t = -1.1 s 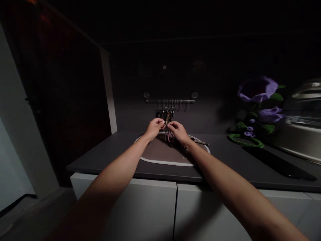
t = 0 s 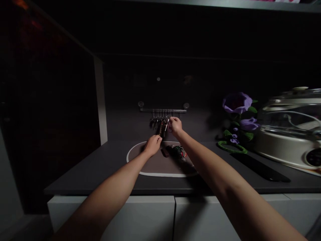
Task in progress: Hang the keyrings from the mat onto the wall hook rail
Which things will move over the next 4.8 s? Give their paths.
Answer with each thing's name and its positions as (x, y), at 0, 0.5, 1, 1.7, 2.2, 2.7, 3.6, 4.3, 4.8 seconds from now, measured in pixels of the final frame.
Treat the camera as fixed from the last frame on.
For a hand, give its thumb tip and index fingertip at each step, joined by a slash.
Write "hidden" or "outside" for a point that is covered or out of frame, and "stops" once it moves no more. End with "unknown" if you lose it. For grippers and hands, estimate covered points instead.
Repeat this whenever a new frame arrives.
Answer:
keyring with black fob and brown strap: (165, 151) (165, 151) (165, 151) (165, 151) (165, 151) (161, 153) (157, 148) (159, 137) (160, 138)
left hand: (161, 138)/(162, 141) (161, 139)/(162, 141) (161, 139)/(162, 141) (163, 142)/(164, 142) (170, 151)/(167, 152) (163, 152)/(164, 156) (162, 142)/(162, 143) (156, 131)/(156, 133) (157, 132)/(158, 133)
right hand: (170, 117)/(171, 118) (169, 117)/(170, 117) (170, 120)/(170, 120) (173, 124)/(173, 122) (172, 137)/(171, 134) (170, 140)/(167, 137) (169, 139)/(166, 136) (166, 134)/(165, 131) (166, 136)/(165, 136)

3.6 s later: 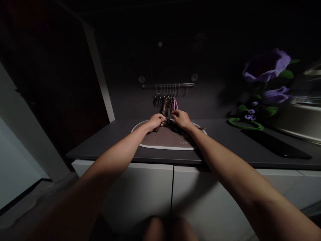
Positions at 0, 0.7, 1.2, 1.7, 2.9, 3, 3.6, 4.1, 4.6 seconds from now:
keyring with black fob and brown strap: (161, 125) (163, 114) (163, 115) (165, 117) (169, 115) (169, 115) (179, 105) stops
left hand: (165, 118)/(165, 120) (159, 108)/(158, 109) (160, 108)/(160, 109) (163, 115)/(164, 114) (169, 110)/(168, 111) (169, 110)/(168, 111) (167, 112)/(168, 115) stops
right hand: (173, 116)/(170, 114) (169, 110)/(168, 108) (169, 112)/(168, 112) (170, 109)/(170, 111) (170, 109)/(171, 112) (171, 109)/(171, 111) (180, 93)/(181, 98) (179, 89)/(178, 94) (180, 93)/(178, 96)

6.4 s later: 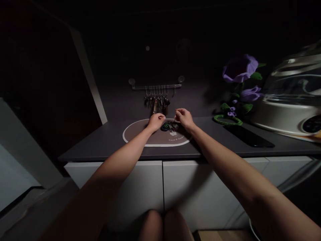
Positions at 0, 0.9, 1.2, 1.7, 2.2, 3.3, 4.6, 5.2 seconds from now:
key bunch with green and red tags: (170, 127) (170, 127) (170, 126) (167, 122) (165, 119) (170, 116) hidden (172, 102)
left hand: (165, 118)/(166, 118) (171, 127)/(169, 126) (166, 124)/(166, 121) (162, 114)/(162, 112) (158, 110)/(158, 108) (164, 114)/(163, 112) (160, 113)/(162, 115) (161, 113)/(162, 116)
right hand: (176, 111)/(175, 110) (174, 115)/(172, 114) (174, 115)/(173, 114) (173, 114)/(171, 113) (169, 116)/(167, 116) (175, 107)/(174, 109) unknown

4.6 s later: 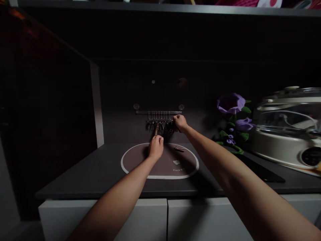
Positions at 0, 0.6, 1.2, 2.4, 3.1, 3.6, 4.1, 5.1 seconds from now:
small ring of thin keys: (179, 150) (179, 150) (179, 150) (179, 150) (177, 149) (172, 147) (177, 143) (179, 123)
left hand: (161, 139)/(163, 140) (162, 139)/(163, 141) (163, 140)/(165, 142) (167, 148)/(169, 148) (167, 148)/(168, 148) (167, 147)/(168, 147) (167, 145)/(168, 147) (166, 143)/(167, 146)

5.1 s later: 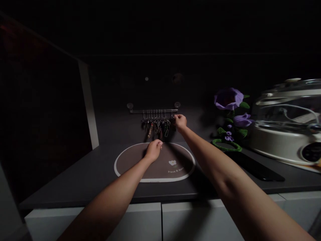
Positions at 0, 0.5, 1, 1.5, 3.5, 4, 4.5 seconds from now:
key bunch with green and red tags: (167, 127) (167, 127) (167, 127) (167, 127) hidden (162, 116) (167, 146)
keyring with tan strap: (150, 130) (150, 130) (150, 130) (150, 130) (155, 129) (156, 118) (145, 148)
left hand: (161, 143)/(162, 146) (161, 143)/(162, 146) (161, 145)/(161, 138) (152, 159)/(141, 133) (145, 118)/(153, 116) (148, 107)/(155, 104) (145, 134)/(147, 134)
right hand: (175, 114)/(173, 115) (174, 119)/(172, 120) (173, 134)/(172, 131) (167, 156)/(176, 133) unknown

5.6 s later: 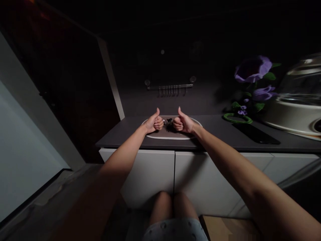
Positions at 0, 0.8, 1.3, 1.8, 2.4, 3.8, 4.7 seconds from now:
small dark keyring: hidden hidden hidden (159, 120) (162, 121) (159, 115) (162, 101)
left hand: (158, 109)/(156, 121) (154, 111)/(154, 125) (157, 102)/(157, 109) (156, 117)/(158, 117) (159, 120)/(160, 121) (157, 112)/(159, 113) (153, 112)/(154, 114)
right hand: (179, 108)/(182, 123) (181, 110)/(182, 124) (165, 104)/(165, 110) (163, 115)/(162, 115) (164, 119)/(162, 119) (161, 114)/(159, 114) (163, 99)/(163, 100)

